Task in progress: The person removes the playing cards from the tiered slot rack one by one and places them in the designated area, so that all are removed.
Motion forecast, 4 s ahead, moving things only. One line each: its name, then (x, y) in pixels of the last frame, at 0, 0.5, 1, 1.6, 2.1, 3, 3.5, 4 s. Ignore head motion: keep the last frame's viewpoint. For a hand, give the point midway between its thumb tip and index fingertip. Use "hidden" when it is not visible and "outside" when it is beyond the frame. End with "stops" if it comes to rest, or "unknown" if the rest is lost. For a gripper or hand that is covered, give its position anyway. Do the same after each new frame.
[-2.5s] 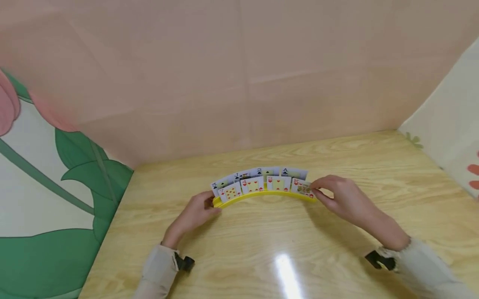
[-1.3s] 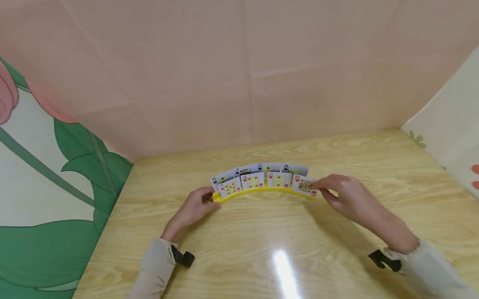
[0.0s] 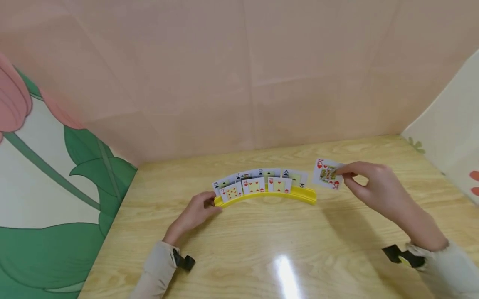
king of hearts card: (328, 174) (334, 168) (329, 169) (321, 173) (320, 172) stops
right hand: (351, 177) (354, 170) (345, 166) (333, 174) (331, 172) (332, 173) (332, 173) (325, 161)

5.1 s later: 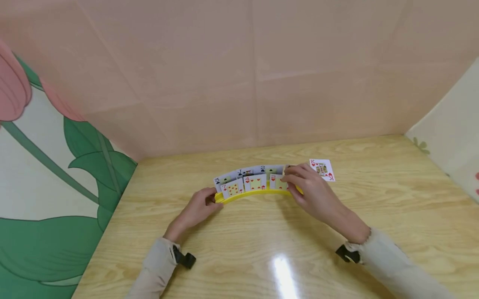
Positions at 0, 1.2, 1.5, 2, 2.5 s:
two of hearts card: (280, 183) (280, 185) (282, 184) (285, 181) (296, 172)
right hand: (294, 184) (296, 189) (296, 188) (300, 185) (311, 174)

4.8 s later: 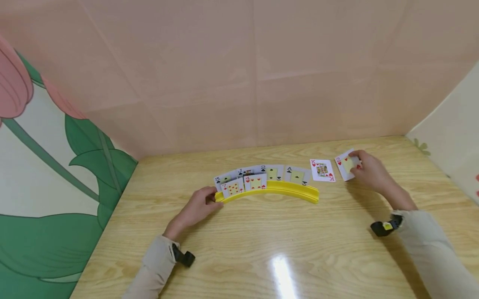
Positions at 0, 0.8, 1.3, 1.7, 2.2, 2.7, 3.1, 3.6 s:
right hand: (360, 161) (355, 169) (353, 169) (352, 168) (352, 168) (352, 164) (345, 160) (327, 153)

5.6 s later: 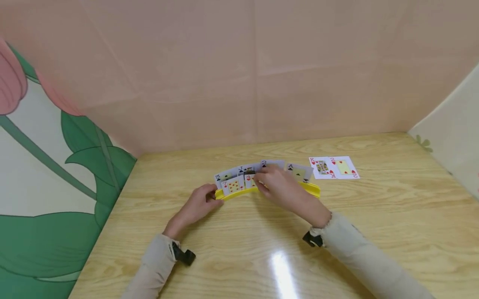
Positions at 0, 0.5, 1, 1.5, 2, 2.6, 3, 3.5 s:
four of hearts card: (254, 181) (254, 181) (254, 182) (255, 181) (256, 178) (259, 179) (269, 179) (283, 175)
right hand: (265, 184) (265, 186) (264, 188) (267, 187) (268, 185) (267, 185) (277, 183) (295, 181)

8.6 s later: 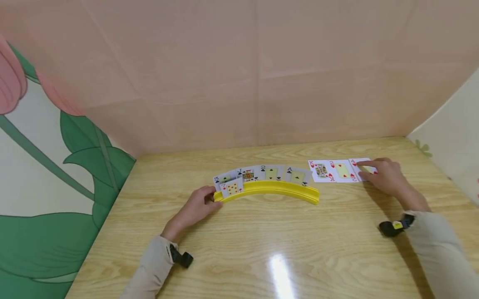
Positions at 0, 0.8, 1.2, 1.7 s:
right hand: (368, 168) (367, 166) (363, 160) (349, 155)

